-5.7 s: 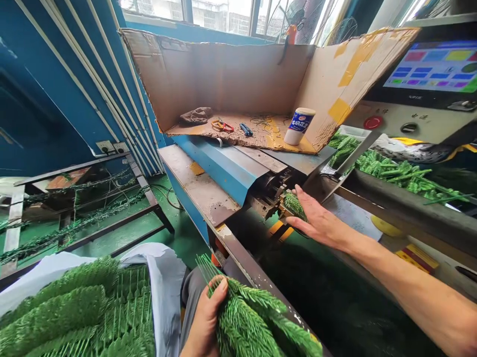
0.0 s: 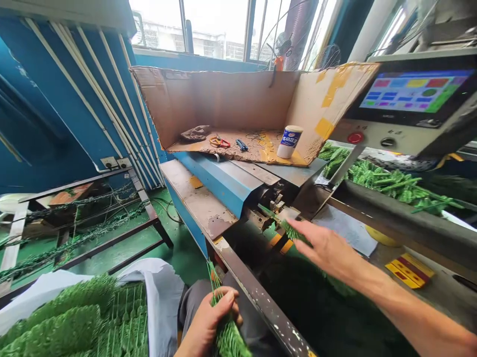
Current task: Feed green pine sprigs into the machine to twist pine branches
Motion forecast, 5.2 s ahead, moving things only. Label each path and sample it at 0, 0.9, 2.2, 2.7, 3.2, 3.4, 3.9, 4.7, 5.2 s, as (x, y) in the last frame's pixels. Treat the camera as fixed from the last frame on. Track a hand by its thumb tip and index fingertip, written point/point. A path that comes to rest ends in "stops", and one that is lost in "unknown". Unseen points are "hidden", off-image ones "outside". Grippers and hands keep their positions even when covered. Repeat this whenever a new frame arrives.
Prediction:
bunch of green pine sprigs: (230, 335) (233, 348) hidden hidden (278, 320) (278, 337) (261, 337) (250, 326) (245, 328)
green pine branch: (297, 235) (325, 236) (325, 236) (325, 236) (325, 236) (328, 240) (327, 243) hidden hidden
thin metal wire rod: hidden hidden hidden hidden (353, 203) (343, 206) (322, 210) (297, 216) hidden
left hand: (234, 290)/(237, 293) (224, 301)/(225, 303) unknown
right hand: (294, 241)/(283, 221) (270, 275)/(267, 237) (394, 198)/(379, 190) (386, 214)/(380, 213) (378, 213)/(369, 211) (343, 231)/(341, 232) (339, 228)/(341, 225) (316, 229)/(311, 230) (265, 212)/(273, 196)

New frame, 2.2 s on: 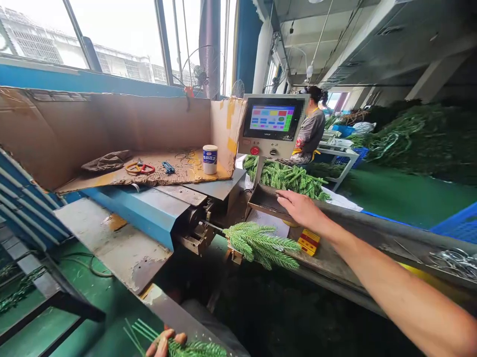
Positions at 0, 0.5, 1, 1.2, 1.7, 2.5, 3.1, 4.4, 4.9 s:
green pine branch: hidden hidden hidden hidden hidden hidden hidden (212, 233) (201, 258)
thin metal wire rod: hidden hidden (257, 213) (252, 217) (240, 225) (225, 236) hidden hidden hidden
right hand: (281, 201)/(274, 196) (286, 211)/(283, 211) (271, 218)/(268, 217) (255, 242)/(256, 242) (254, 238)/(257, 234) (240, 244)/(239, 246) (196, 242)/(204, 221) (216, 233)/(209, 224) outside

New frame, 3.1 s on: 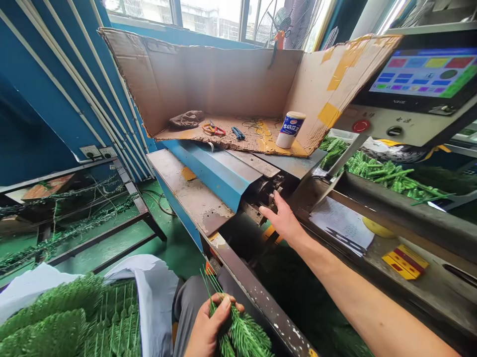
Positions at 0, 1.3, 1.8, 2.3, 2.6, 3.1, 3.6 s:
bunch of green pine sprigs: (244, 335) (227, 355) outside outside hidden hidden hidden
green pine branch: hidden (287, 203) (291, 223) hidden hidden hidden hidden
left hand: (231, 298)/(232, 302) (226, 318)/(233, 319) (200, 309)/(210, 305) (130, 337)/(160, 327) outside outside outside
right hand: (263, 207)/(272, 190) (290, 205)/(281, 193) (238, 342)/(228, 305) outside/(197, 340) outside unknown

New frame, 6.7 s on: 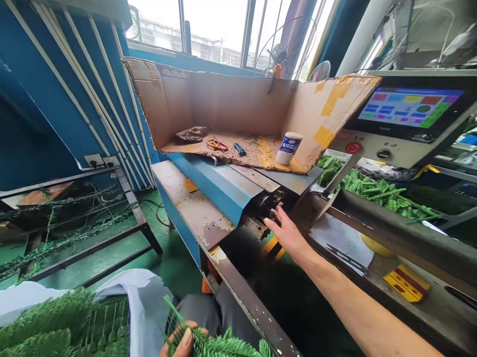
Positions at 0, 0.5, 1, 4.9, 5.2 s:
green pine branch: hidden hidden (256, 314) (331, 256) (340, 255)
right hand: (268, 218)/(275, 204) (263, 237)/(274, 215) (251, 321)/(243, 284) (358, 253)/(355, 250) (364, 243)/(363, 238)

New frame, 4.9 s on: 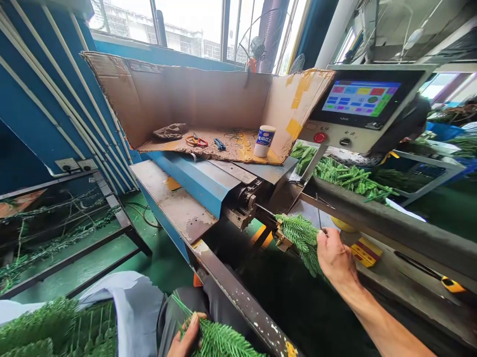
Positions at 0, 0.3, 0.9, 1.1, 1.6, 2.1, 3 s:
bunch of green pine sprigs: (220, 340) (225, 335) (215, 335) (219, 333) (217, 334) (213, 331) hidden
thin metal wire rod: (319, 217) (321, 211) (319, 241) (265, 209) hidden hidden hidden
left hand: (197, 311)/(205, 315) (201, 299)/(208, 303) (190, 301)/(195, 303) (190, 296)/(197, 298) (190, 301)/(197, 305) (198, 288)/(205, 288) unknown
right hand: (323, 233)/(322, 231) (324, 223)/(325, 219) (331, 253)/(329, 251) (275, 216)/(272, 218) (242, 213)/(253, 197) (217, 304)/(212, 267) (282, 211)/(266, 200)

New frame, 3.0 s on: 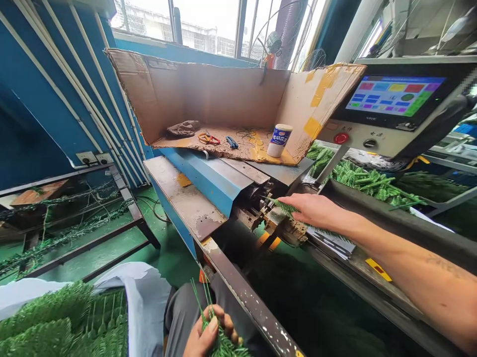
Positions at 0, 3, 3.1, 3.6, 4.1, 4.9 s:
bunch of green pine sprigs: hidden (239, 328) (237, 335) (220, 345) (220, 340) (219, 336)
green pine branch: (291, 212) (339, 248) (322, 244) (319, 244) (386, 323) hidden
thin metal wire rod: hidden (333, 205) (331, 209) (326, 219) (361, 277) hidden
right hand: (295, 213)/(278, 201) (353, 216)/(343, 215) (332, 236)/(325, 234) (331, 236)/(332, 233) (386, 276)/(384, 271) (257, 209)/(262, 197)

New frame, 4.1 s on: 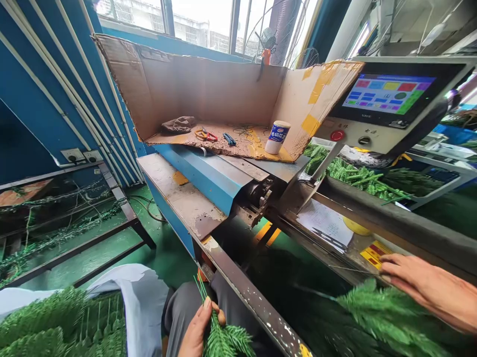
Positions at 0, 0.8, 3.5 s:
left hand: (211, 297)/(216, 309) (210, 293)/(216, 306) outside
right hand: (384, 268)/(381, 263) (258, 206)/(263, 193) unknown

